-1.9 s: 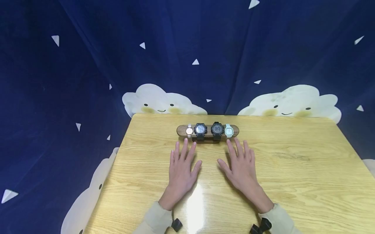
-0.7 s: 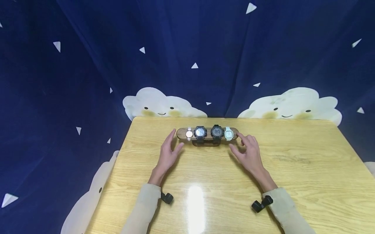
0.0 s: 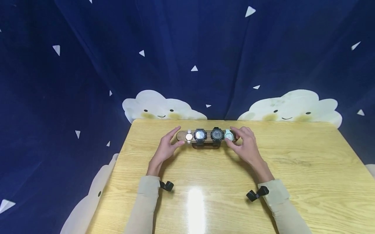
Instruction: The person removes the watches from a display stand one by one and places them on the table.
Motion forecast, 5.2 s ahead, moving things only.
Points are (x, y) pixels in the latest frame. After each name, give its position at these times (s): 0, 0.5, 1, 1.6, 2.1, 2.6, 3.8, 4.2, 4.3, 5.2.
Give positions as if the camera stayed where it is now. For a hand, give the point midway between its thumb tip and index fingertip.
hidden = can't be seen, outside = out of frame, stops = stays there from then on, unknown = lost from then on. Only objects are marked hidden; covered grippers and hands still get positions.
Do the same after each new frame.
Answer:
mint green digital watch: (229, 136) (228, 136) (229, 137) (229, 137) (228, 136) (229, 136) (231, 136) (231, 136) (232, 136) (238, 135)
right hand: (229, 134) (228, 137) (228, 137) (229, 138) (229, 138) (229, 138) (231, 137) (232, 137) (233, 137) (238, 136)

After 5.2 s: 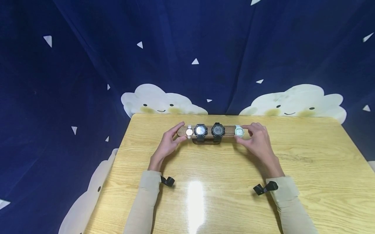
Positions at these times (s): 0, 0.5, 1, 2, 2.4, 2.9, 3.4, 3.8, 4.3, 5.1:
mint green digital watch: (239, 131) (242, 131) (245, 130) (253, 130) (251, 131) (250, 131) (250, 133) (250, 133) (254, 133) (255, 132)
right hand: (239, 132) (243, 131) (246, 131) (254, 130) (253, 131) (253, 130) (253, 133) (252, 133) (257, 133) (258, 134)

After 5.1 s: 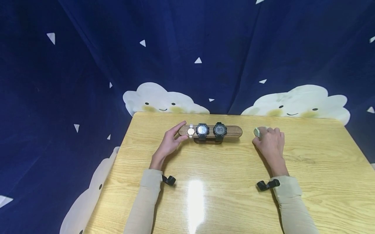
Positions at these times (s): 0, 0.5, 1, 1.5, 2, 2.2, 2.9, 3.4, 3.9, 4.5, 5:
right hand: (260, 134) (261, 137) (258, 130) (251, 127) (236, 129) (228, 132) (224, 133) (223, 133) (223, 132) (224, 132) (226, 133)

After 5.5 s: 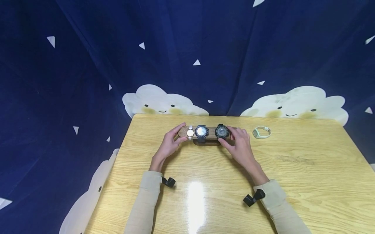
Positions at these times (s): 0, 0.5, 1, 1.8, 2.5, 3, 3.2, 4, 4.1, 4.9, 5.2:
black digital sports watch: (222, 131) (224, 132) (227, 132) (233, 132) (238, 131) (241, 131) (243, 131) (254, 128) (255, 128) (263, 128) (267, 128)
right hand: (224, 134) (227, 134) (230, 135) (235, 136) (241, 135) (245, 135) (246, 135) (257, 131) (258, 131) (265, 130) (270, 130)

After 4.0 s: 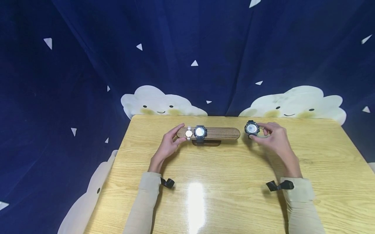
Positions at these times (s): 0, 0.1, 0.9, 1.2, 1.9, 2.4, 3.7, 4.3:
black digital sports watch: (252, 128) (253, 128) (261, 128) (265, 128) (276, 129) (284, 130) (286, 135) (284, 136)
right hand: (255, 131) (256, 131) (264, 130) (268, 130) (278, 131) (286, 132) (288, 137) (286, 137)

